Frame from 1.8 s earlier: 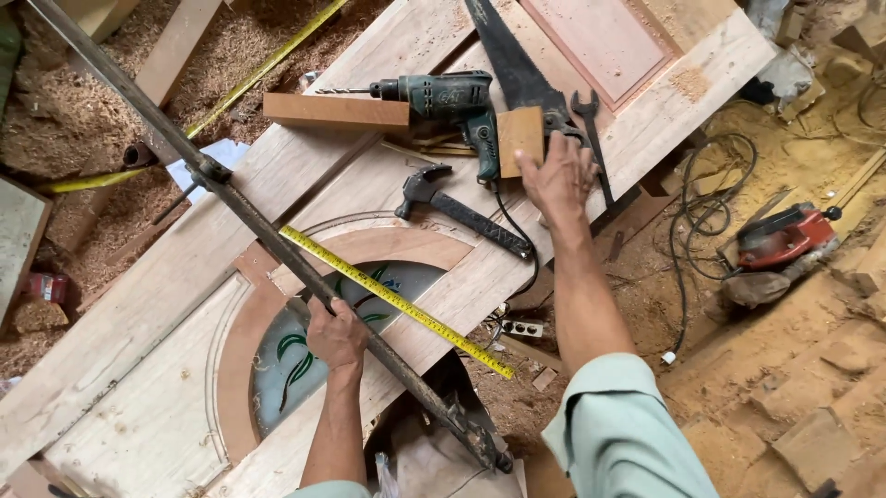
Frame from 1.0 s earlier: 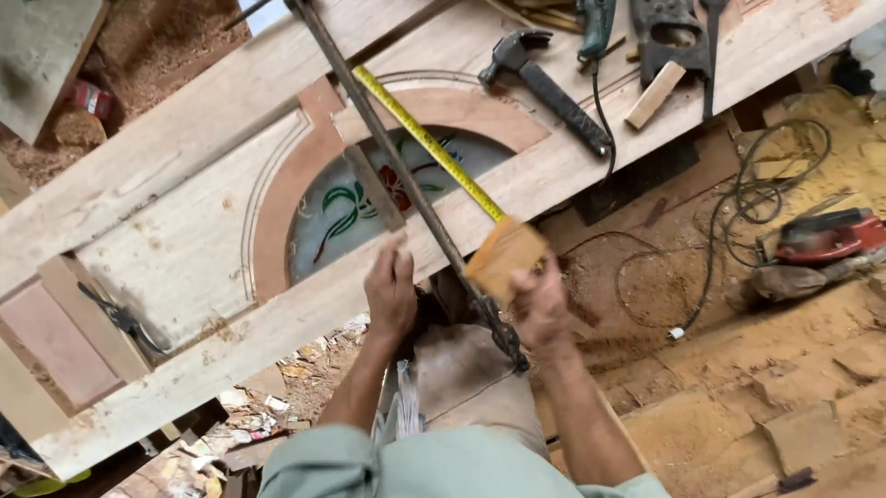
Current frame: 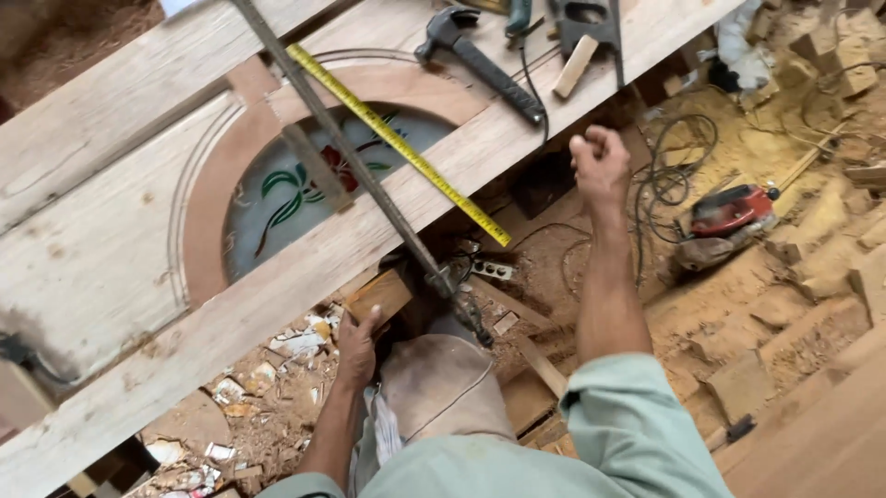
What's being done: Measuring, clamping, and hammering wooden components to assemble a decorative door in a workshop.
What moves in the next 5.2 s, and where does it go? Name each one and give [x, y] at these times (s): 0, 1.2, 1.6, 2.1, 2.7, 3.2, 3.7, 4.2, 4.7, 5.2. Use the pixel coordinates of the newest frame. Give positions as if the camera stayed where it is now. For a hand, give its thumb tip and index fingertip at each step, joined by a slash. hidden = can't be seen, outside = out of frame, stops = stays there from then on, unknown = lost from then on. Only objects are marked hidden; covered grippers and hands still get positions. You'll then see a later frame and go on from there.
thick wooden block: [378, 297] [411, 258] [410, 258] [409, 256] [410, 255] [409, 256] [410, 252] stops
thin pale wood piece: [574, 66] [497, 353] [507, 340] [511, 338] [521, 336] [495, 369] [413, 307] [415, 292] [431, 272] [434, 267]
long metal bar clamp: [354, 163] [354, 163] [378, 187] stops
left hand: [381, 306]/[363, 294] [404, 264]/[401, 256] [402, 264]/[397, 255] [401, 263]/[396, 254] [402, 263]/[396, 254] [403, 262]/[397, 254] [403, 267]/[399, 257] [406, 266]/[405, 258] [403, 273]/[400, 264] [418, 278]/[412, 272]
right hand: [570, 140]/[583, 133] [479, 362]/[480, 353] [497, 328]/[485, 332] [502, 328]/[495, 336] [496, 336]/[503, 335] [507, 354]/[484, 367] [417, 317]/[418, 310] [413, 292]/[413, 295] [411, 278]/[415, 283] [412, 284]/[420, 283]

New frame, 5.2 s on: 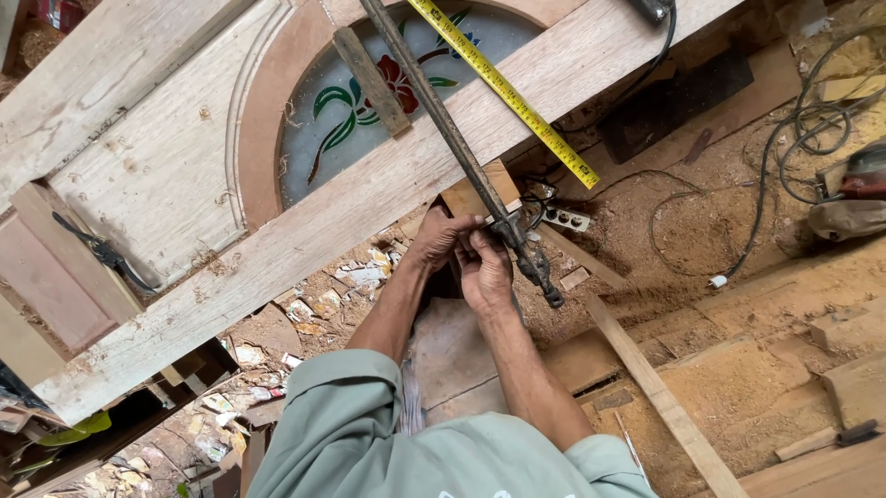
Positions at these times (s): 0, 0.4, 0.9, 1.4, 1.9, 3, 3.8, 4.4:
long metal bar clamp: [438, 111] [438, 111] [438, 111] [432, 90] [434, 92] [431, 94] [433, 99] [432, 102]
left hand: [480, 223]/[473, 216] [481, 229]/[471, 215] [480, 231]/[468, 212] [488, 219]/[457, 224] [484, 223]/[453, 231] [486, 219]/[455, 228] [488, 224]/[477, 201] [480, 229]/[469, 204]
right hand: [471, 231]/[480, 231] [479, 232]/[485, 232] [478, 269]/[483, 266] [556, 315]/[574, 292] [564, 300]/[560, 287] [571, 290]/[543, 306] [552, 296]/[551, 288] [557, 292]/[563, 265]

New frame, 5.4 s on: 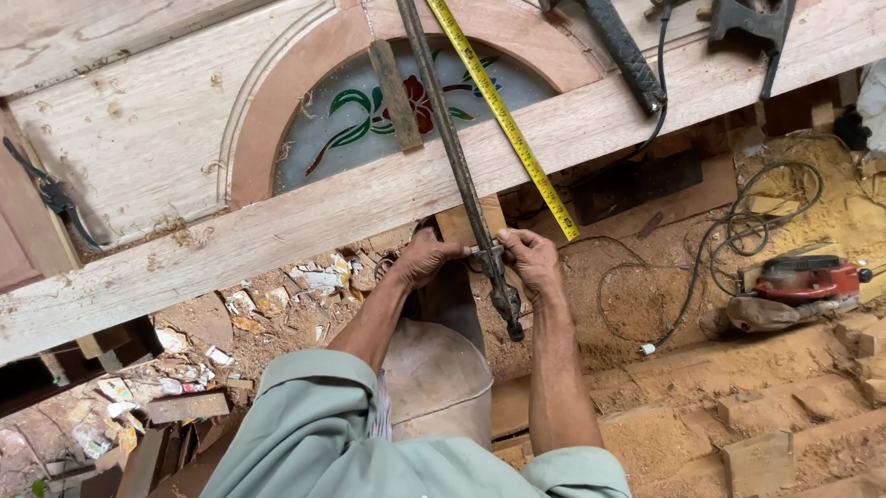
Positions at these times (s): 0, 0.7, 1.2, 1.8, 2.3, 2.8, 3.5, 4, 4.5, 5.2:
long metal bar clamp: [447, 129] [448, 130] [448, 125] [445, 129] [441, 111] [433, 107] [428, 23] [428, 23] [449, 68] [422, 66]
black open-end wrench: [777, 44] [777, 44] [777, 44] [777, 44] [777, 44] [777, 44] [777, 44] [811, 12] [667, 324] [472, 347]
left hand: [470, 258]/[463, 232] [460, 255]/[454, 231] [463, 254]/[455, 228] [467, 255]/[460, 233] [464, 247]/[453, 228] [478, 234]/[450, 218] [485, 225]/[463, 229] [496, 255]/[450, 257] [512, 295]/[515, 274] [488, 292]/[502, 287]
right hand: [500, 233]/[502, 234] [518, 328]/[531, 308] [494, 325]/[503, 321] [497, 322]/[510, 323] [497, 319]/[512, 315] [497, 327]/[503, 318] [766, 123]/[789, 114] [804, 66]/[810, 68] [648, 338]/[624, 343] [447, 363]/[429, 360]

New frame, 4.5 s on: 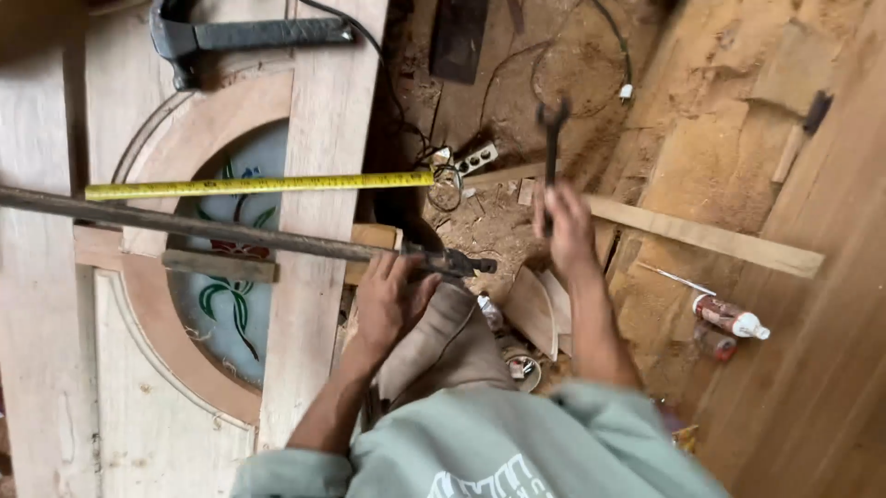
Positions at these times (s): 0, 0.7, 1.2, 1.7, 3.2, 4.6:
long metal bar clamp: [208, 230] [208, 221] [177, 225] [116, 215] [129, 211] [147, 204]
black open-end wrench: [551, 163] [483, 292] [481, 281] [487, 280] [506, 268] [514, 212]
left hand: [440, 280]/[424, 266] [443, 268]/[447, 252] [457, 278]/[453, 261] [442, 270]/[449, 260] [458, 264]/[456, 260] [463, 266]/[456, 259]
right hand: [552, 188]/[543, 211] [481, 332]/[473, 339] [480, 316]/[469, 319] [477, 320]/[468, 322] [544, 254]/[542, 231] [515, 150]/[505, 148]

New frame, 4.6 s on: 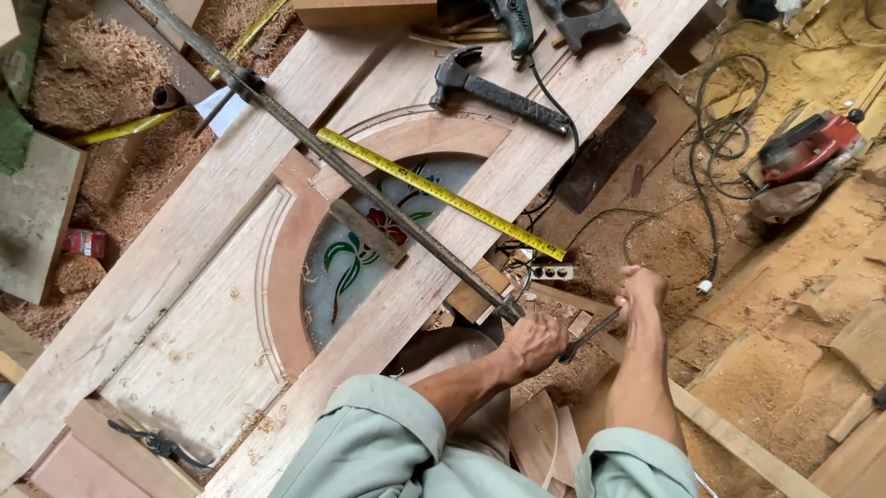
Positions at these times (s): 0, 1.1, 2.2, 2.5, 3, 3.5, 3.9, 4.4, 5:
black open-end wrench: [597, 329] hidden [236, 300] stops
black claw hammer: [496, 94] [496, 94] [547, 44] [578, 59] [567, 74] [566, 19] [576, 1] [555, 82] [555, 72]
left hand: [552, 345]/[544, 337] [466, 306]/[469, 287] [517, 156]/[475, 107] [533, 156]/[481, 105] [531, 151]/[479, 106] [528, 150]/[478, 109] [527, 146]/[478, 109] [527, 143]/[478, 111] [520, 141]/[478, 112]
right hand: [633, 278]/[624, 272] [557, 190]/[557, 183] [558, 80]/[571, 70] [570, 87]/[570, 76] [558, 87]/[554, 91] [559, 43]/[561, 54] [570, 34]/[573, 40] [550, 90]/[558, 95] [552, 89]/[557, 91]

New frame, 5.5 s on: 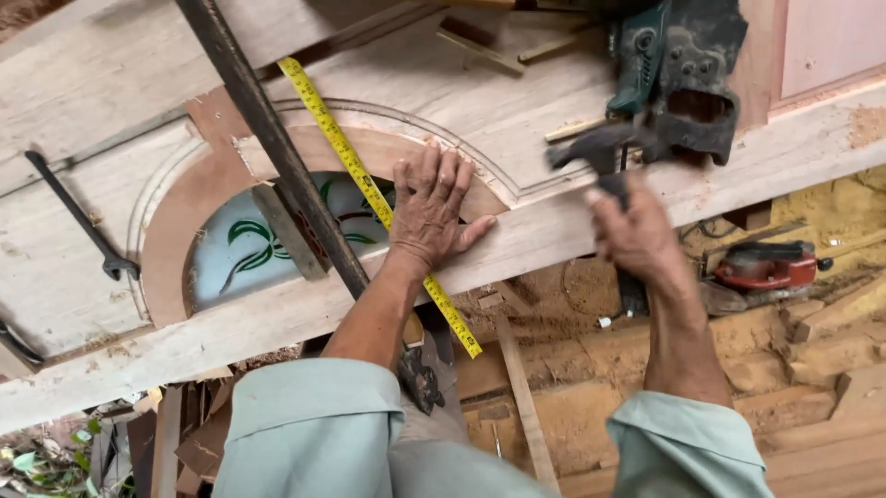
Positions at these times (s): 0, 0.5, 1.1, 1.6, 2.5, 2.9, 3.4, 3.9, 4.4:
black claw hammer: [613, 196] [565, 229] [602, 196] [563, 231] [507, 259] [159, 296] [37, 342] [63, 339] [259, 288]
left hand: [497, 216]/[472, 154] [497, 217]/[471, 154] [495, 214]/[469, 153] [493, 225]/[464, 163] [196, 330]/[169, 334] [160, 344]/[134, 332] [160, 343]/[130, 334] [160, 345]/[121, 338] [159, 321]/[121, 307]
right hand: [593, 186]/[593, 190] [550, 223]/[560, 218] [578, 187]/[583, 187] [540, 223]/[551, 212] [492, 235]/[506, 246] [162, 325]/[178, 303] [39, 355]/[24, 334] [71, 360]/[79, 347] [241, 307]/[258, 267]

